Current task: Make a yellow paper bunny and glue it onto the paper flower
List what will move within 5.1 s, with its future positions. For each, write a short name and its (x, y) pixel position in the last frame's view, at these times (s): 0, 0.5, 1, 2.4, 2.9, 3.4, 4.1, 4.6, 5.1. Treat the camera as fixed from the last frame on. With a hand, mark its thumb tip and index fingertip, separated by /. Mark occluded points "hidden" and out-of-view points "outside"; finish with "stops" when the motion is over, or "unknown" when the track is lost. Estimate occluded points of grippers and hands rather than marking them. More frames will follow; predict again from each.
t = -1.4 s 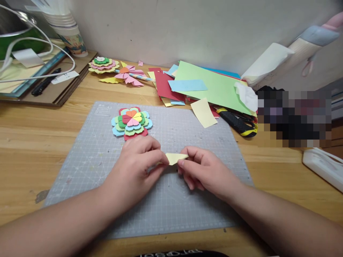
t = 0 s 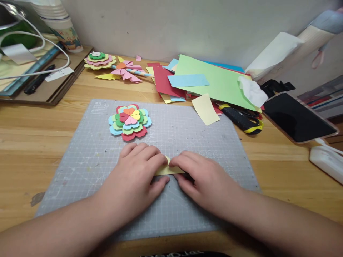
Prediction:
left hand: (164, 175)/(164, 169) (166, 171)/(161, 178) (164, 169)/(159, 175) (165, 166)/(157, 173) (162, 166)/(167, 172) (161, 166)/(170, 173) (162, 166)/(170, 173) (162, 168)/(171, 176) (161, 168)/(169, 177)
right hand: (179, 174)/(171, 172) (179, 170)/(176, 178) (178, 172)/(175, 177) (175, 167)/(177, 172) (182, 166)/(182, 172) (183, 166)/(184, 173) (182, 167)/(181, 172) (184, 168)/(180, 171) (181, 187)/(173, 172)

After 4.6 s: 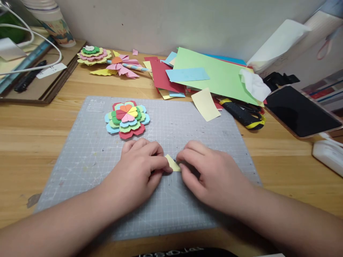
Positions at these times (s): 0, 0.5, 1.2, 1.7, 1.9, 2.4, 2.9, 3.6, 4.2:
left hand: (161, 167)/(170, 174) (160, 166)/(168, 175) (160, 167)/(170, 175) (158, 165)/(154, 169) (156, 165)/(152, 170) (152, 162)/(146, 168) (149, 157)/(144, 162) (159, 162)/(156, 166) (160, 166)/(158, 173)
right hand: (184, 166)/(179, 169) (181, 186)/(172, 171) (190, 188)/(181, 173) (180, 185)/(172, 177) (176, 186)/(168, 174) (175, 190)/(166, 179) (166, 186)/(157, 172) (181, 171)/(180, 169) (173, 172)/(171, 168)

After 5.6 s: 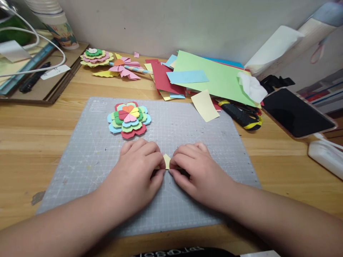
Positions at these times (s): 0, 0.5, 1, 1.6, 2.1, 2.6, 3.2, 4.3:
left hand: (162, 165)/(162, 172) (161, 167)/(159, 172) (162, 165)/(157, 171) (162, 163)/(156, 169) (159, 162)/(153, 168) (155, 165)/(162, 171) (157, 167)/(164, 173) (166, 176)/(165, 180)
right hand: (173, 168)/(174, 172) (172, 168)/(172, 171) (173, 164)/(174, 169) (172, 162)/(175, 168) (173, 162)/(175, 166) (174, 161)/(175, 166) (177, 164)/(178, 166) (178, 184)/(169, 169)

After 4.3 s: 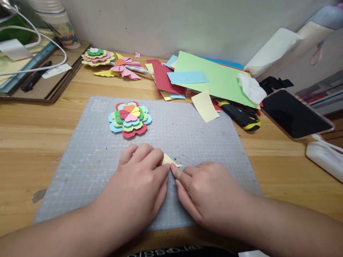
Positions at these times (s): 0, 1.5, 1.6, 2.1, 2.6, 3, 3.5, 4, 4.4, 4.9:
left hand: (166, 174)/(165, 179) (157, 166)/(156, 174) (161, 165)/(157, 173) (159, 169)/(160, 173) (160, 167)/(161, 172) stops
right hand: (178, 183)/(169, 168) (172, 170)/(173, 173) (171, 169)/(170, 170) (174, 168)/(171, 171) (174, 167)/(172, 170) (174, 164)/(172, 169) (173, 166)/(173, 169) (173, 164)/(172, 168) stops

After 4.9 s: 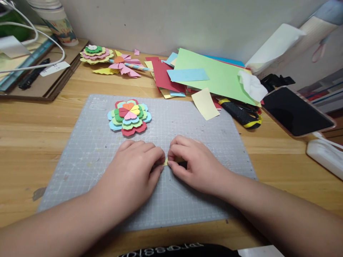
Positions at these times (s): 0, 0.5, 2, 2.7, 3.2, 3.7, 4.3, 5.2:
folded pale yellow paper triangle: (166, 162) (168, 159) (174, 159) (172, 149) (173, 154) (174, 155) (170, 158) (179, 174)
left hand: (160, 164)/(159, 168) (159, 165)/(162, 172) (162, 172)/(154, 182) (176, 157)/(171, 161) (175, 154)/(159, 167) (172, 157)/(165, 167) (161, 168)/(165, 171) (172, 174)/(172, 182)
right hand: (172, 161)/(173, 164) (173, 163)/(173, 169) (186, 163)/(196, 174) (178, 159)/(185, 164) (184, 167)/(178, 167) (184, 165)/(177, 168) (176, 165)/(174, 170) (176, 165)/(182, 171)

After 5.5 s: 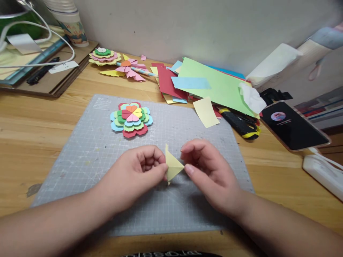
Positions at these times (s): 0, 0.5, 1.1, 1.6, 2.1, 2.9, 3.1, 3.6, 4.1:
folded pale yellow paper triangle: (173, 166) (175, 168) (168, 160) (168, 163) (172, 164) (179, 178) (177, 177) (179, 183) (173, 164)
left hand: (173, 168)/(166, 172) (177, 170)/(168, 181) (157, 168)/(167, 170) (155, 176)/(164, 175) (162, 165)/(167, 168) (175, 174)/(174, 180) (169, 176)/(170, 182) (179, 182)/(174, 190) (174, 168)/(166, 174)
right hand: (185, 167)/(182, 155) (183, 178)/(174, 178) (175, 170)/(174, 173) (175, 167)/(173, 173) (178, 163)/(178, 170) (179, 170)/(185, 176) (180, 176)/(184, 178) (173, 180)/(182, 179) (183, 178)/(174, 179)

